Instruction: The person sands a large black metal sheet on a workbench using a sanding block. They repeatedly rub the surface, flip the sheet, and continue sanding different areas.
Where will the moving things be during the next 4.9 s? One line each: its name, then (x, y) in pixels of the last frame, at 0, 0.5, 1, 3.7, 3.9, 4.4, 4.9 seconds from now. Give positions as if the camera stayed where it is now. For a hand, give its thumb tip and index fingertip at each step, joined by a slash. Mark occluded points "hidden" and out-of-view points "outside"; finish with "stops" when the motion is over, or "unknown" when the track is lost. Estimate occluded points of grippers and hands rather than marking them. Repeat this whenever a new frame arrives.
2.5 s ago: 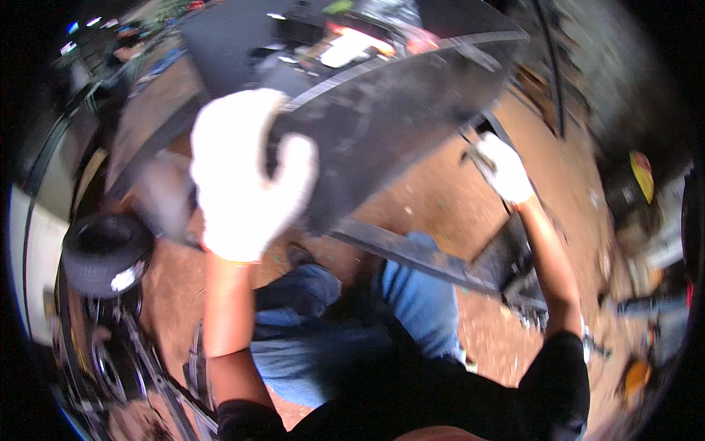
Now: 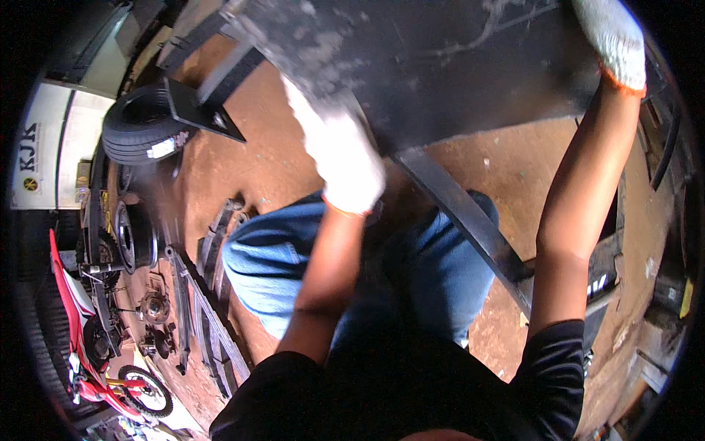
small gray piece of sandpaper: (343, 107) (341, 100) (339, 93) (335, 94) (336, 55) (348, 55) (336, 79)
left hand: (329, 98)/(285, 75) (305, 97)/(245, 67) (336, 116)/(300, 85) (339, 97)/(278, 69) (339, 60)/(266, 23) (348, 65)/(284, 30) (330, 74)/(280, 37)

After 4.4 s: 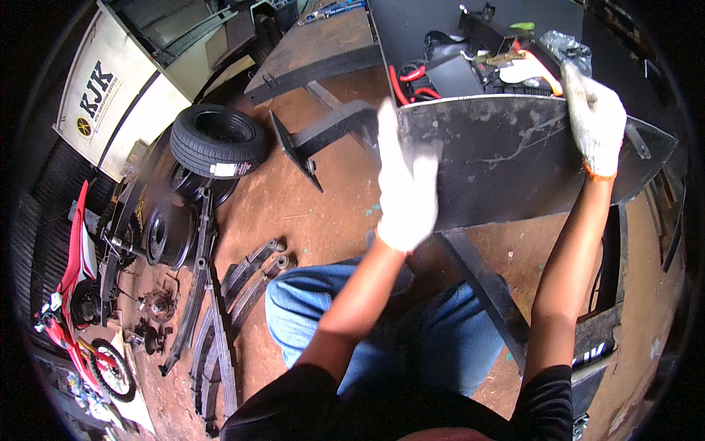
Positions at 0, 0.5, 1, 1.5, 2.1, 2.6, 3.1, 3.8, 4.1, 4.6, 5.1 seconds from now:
small gray piece of sandpaper: (424, 151) (410, 165) (398, 94) (398, 112) (413, 174) (415, 172) (409, 174) (418, 220) (405, 136) (409, 131) (411, 176)
left hand: (424, 158)/(385, 120) (407, 161)/(377, 123) (399, 106)/(357, 64) (408, 121)/(371, 82) (415, 166)/(382, 135) (411, 174)/(379, 141) (412, 172)/(380, 139) (416, 209)/(396, 182) (410, 150)/(375, 111) (410, 133)/(373, 93) (412, 166)/(387, 132)

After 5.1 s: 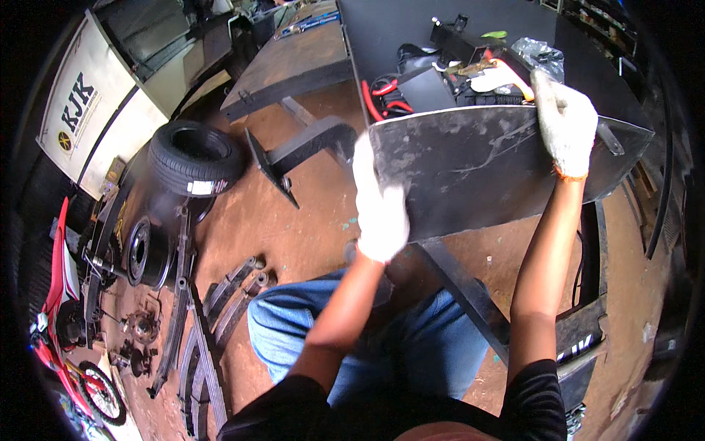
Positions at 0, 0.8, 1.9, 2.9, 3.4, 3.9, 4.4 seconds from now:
small gray piece of sandpaper: (393, 186) (391, 238) (380, 238) (383, 220) (388, 217) (392, 213) (393, 186)
left hand: (394, 177)/(369, 144) (407, 238)/(390, 215) (392, 229)/(381, 219) (394, 220)/(368, 186) (376, 204)/(369, 181) (390, 206)/(368, 179) (390, 178)/(366, 142)

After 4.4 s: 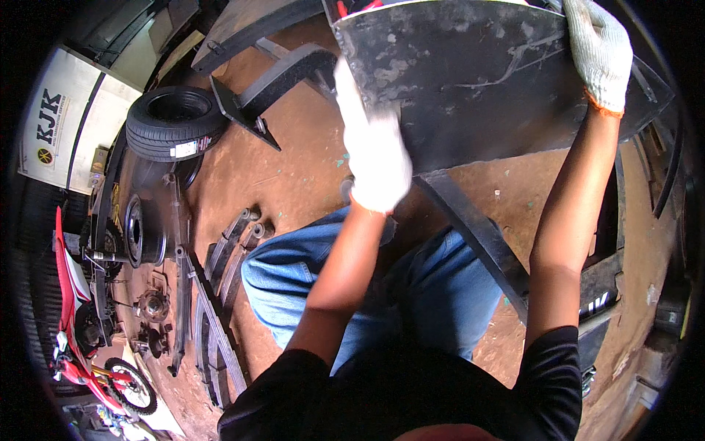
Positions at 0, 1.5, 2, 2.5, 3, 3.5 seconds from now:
small gray piece of sandpaper: (383, 112) (382, 109) (380, 114) (387, 136) (396, 157) (388, 153)
left hand: (379, 102)/(344, 62) (383, 98)/(336, 63) (381, 104)/(347, 70) (384, 118)/(356, 85) (392, 150)/(366, 111) (386, 141)/(357, 108)
right hand: outside/(569, 4) outside outside outside outside outside/(554, 3)

